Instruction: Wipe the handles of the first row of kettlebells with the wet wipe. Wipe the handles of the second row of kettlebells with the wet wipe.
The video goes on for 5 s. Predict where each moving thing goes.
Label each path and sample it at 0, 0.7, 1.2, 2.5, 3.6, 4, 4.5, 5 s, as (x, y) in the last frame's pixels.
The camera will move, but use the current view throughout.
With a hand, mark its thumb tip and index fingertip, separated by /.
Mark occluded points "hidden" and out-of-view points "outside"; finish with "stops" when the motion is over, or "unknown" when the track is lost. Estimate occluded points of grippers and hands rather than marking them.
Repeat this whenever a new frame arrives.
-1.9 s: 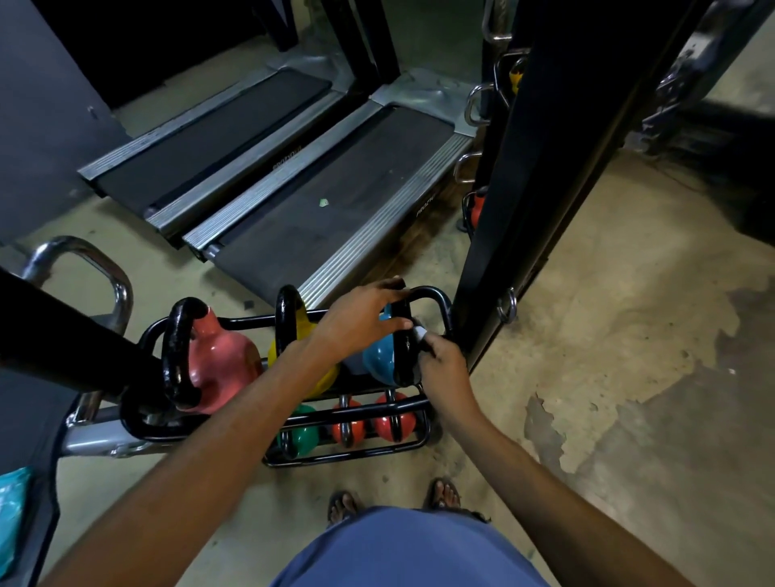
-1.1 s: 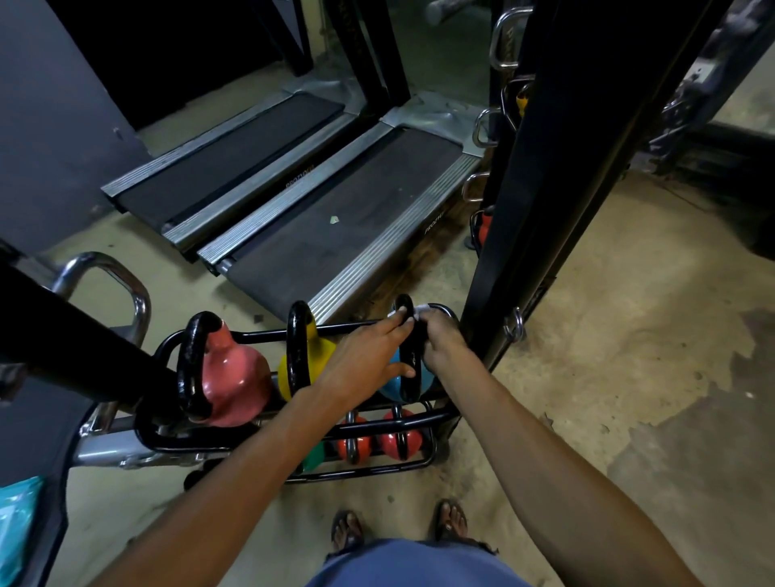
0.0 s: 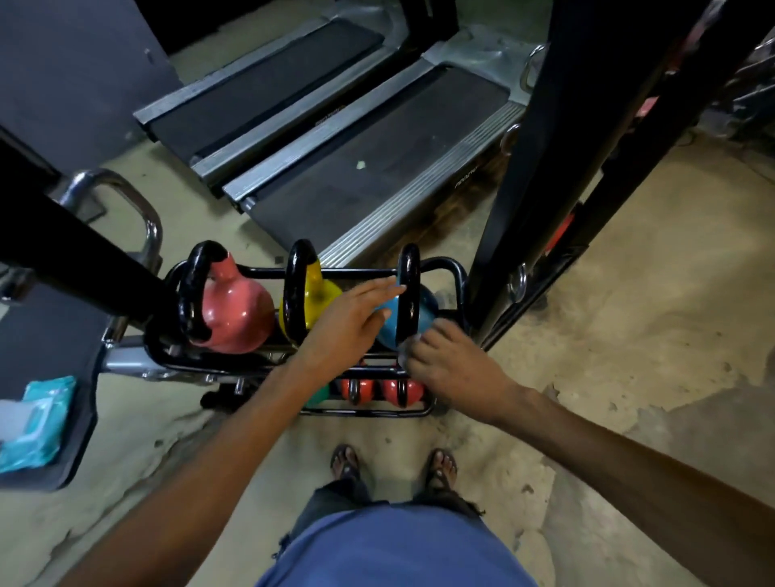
white wet wipe: (404, 355) (248, 468) (280, 431) (312, 348) (291, 378) (301, 366) (314, 353) (295, 356)
left hand: (385, 310)/(402, 285) (243, 465)/(249, 460) (261, 449)/(266, 447) (300, 388)/(299, 364) (297, 425)/(297, 403) (294, 405)/(291, 380) (299, 397)/(296, 365) (297, 418)/(297, 393)
right hand: (416, 365)/(406, 363) (255, 470)/(255, 449) (290, 432)/(282, 428) (312, 348)/(312, 352) (298, 380)/(291, 376) (302, 364)/(301, 363) (313, 355)/(305, 361) (295, 354)/(300, 357)

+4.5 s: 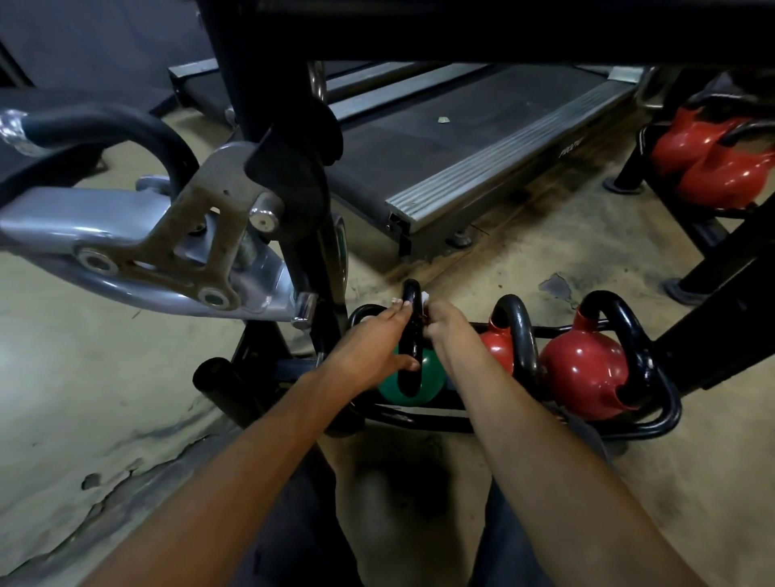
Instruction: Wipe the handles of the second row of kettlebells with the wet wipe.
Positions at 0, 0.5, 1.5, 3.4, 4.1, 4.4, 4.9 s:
white wet wipe: (424, 298) (395, 294) (391, 384) (385, 376) (425, 342) (415, 343) (390, 336)
left hand: (416, 361)/(409, 296) (404, 411)/(412, 350) (366, 395)/(373, 358) (417, 341)/(423, 313) (403, 360)/(416, 311) (399, 356)/(405, 301) (409, 370)/(377, 301)
right hand: (418, 304)/(407, 310) (397, 287)/(404, 297) (409, 404)/(394, 396) (402, 395)/(394, 384) (424, 338)/(404, 339) (423, 345)/(421, 332) (396, 331)/(399, 329)

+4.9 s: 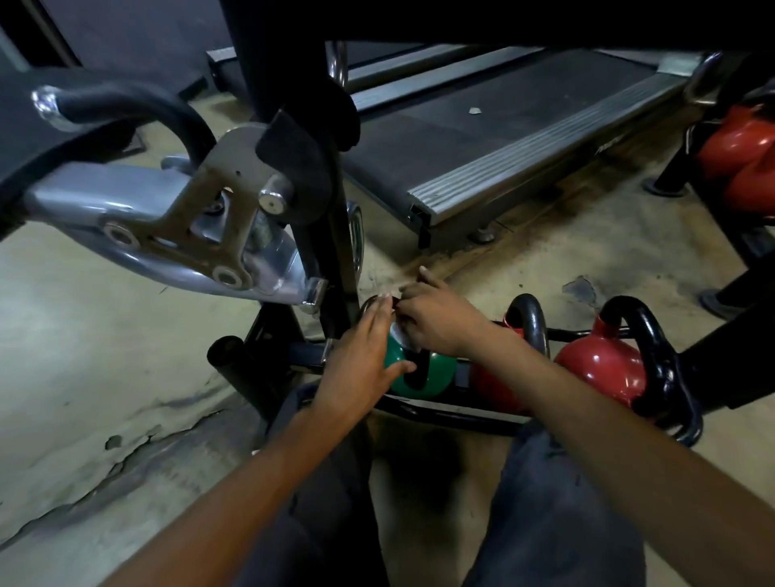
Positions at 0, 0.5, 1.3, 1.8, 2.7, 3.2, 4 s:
white wet wipe: (398, 327) (402, 316) (406, 300) (438, 280) (433, 283) (430, 285) (408, 324)
left hand: (415, 363)/(387, 291) (421, 360)/(419, 298) (422, 360)/(417, 300) (419, 356)/(416, 299) (414, 366)/(420, 315) (413, 369)/(419, 321) (407, 404)/(416, 346)
right hand: (405, 322)/(409, 321) (406, 289)/(407, 286) (421, 301)/(406, 303) (438, 278)/(433, 282) (403, 277)/(408, 272) (436, 287)/(443, 294) (403, 311)/(414, 315)

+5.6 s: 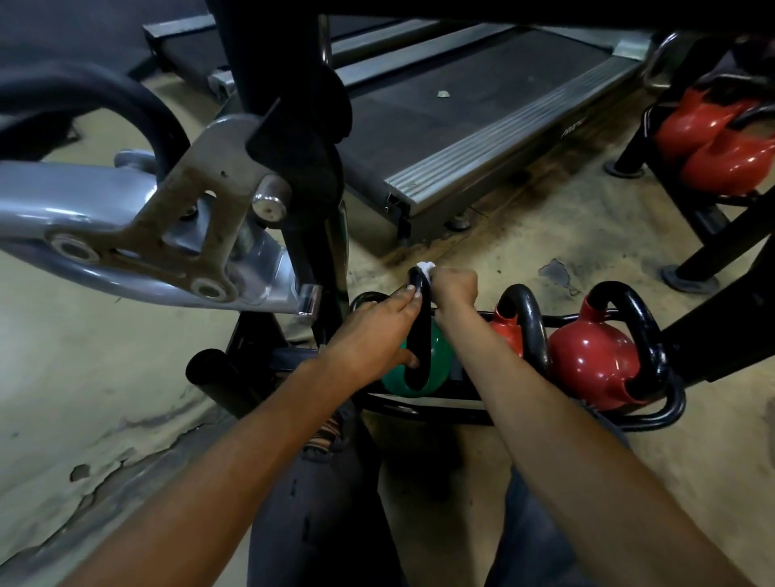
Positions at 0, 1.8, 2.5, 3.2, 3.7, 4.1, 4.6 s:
white wet wipe: (425, 269) hidden (436, 367) (435, 371) (435, 342) (424, 277) (496, 297)
left hand: (417, 358)/(422, 285) (408, 318)/(426, 295) (420, 333)/(427, 291) (424, 332)/(430, 290) (421, 331)/(429, 291) (416, 333)/(422, 298) (473, 342)/(466, 314)
right hand: (423, 273)/(424, 276) (405, 396)/(399, 390) (432, 364)/(426, 351) (435, 373)/(423, 362) (438, 341)/(416, 352) (425, 281)/(426, 276) (497, 295)/(500, 290)

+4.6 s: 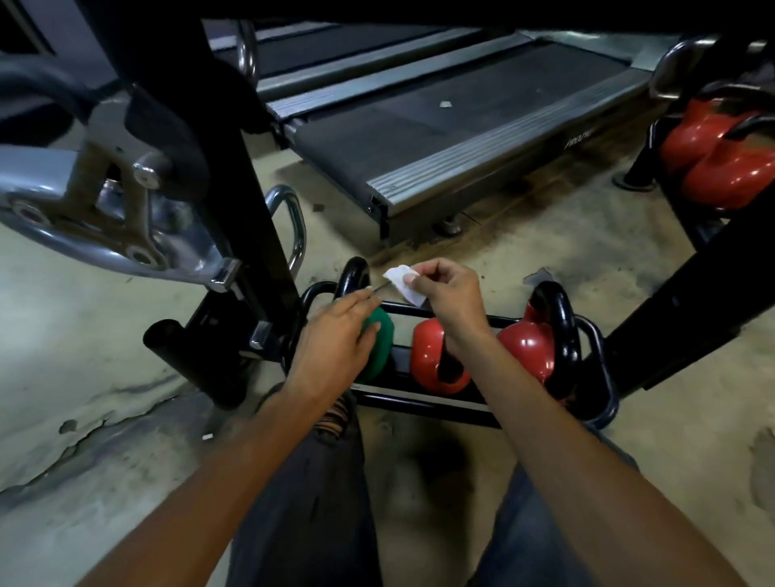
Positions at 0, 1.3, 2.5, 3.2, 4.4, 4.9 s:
white wet wipe: (406, 283) hidden (466, 301) (441, 330) hidden (469, 332)
left hand: (376, 323)/(377, 297) (451, 340)/(451, 324) (459, 347)/(464, 297) (448, 395)/(455, 350) (419, 339)/(432, 311) (446, 342)/(464, 297)
right hand: (407, 281)/(410, 277) (441, 295)/(437, 294) (462, 304)/(451, 303) (450, 319)/(443, 321) (462, 390)/(441, 383) (470, 334)/(462, 320)

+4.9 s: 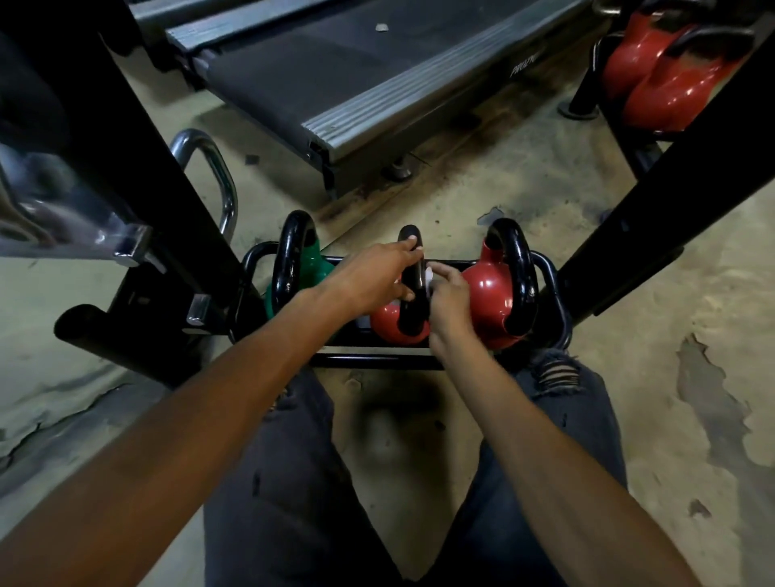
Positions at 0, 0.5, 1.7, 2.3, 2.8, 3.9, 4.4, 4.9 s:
white wet wipe: (429, 280) (422, 271) hidden (430, 318) (419, 332) (422, 326) hidden hidden
left hand: (407, 292)/(421, 243) (411, 291)/(407, 230) (411, 290)/(410, 237) (413, 292)/(416, 233) (410, 292)/(421, 241) (416, 276)/(417, 250) stops
right hand: (430, 281)/(420, 267) (424, 270)/(421, 277) (412, 226)/(418, 233) (430, 317)/(417, 305) (412, 342)/(424, 320) (429, 336)/(427, 328) (401, 329)/(387, 305) (414, 352)/(384, 339)

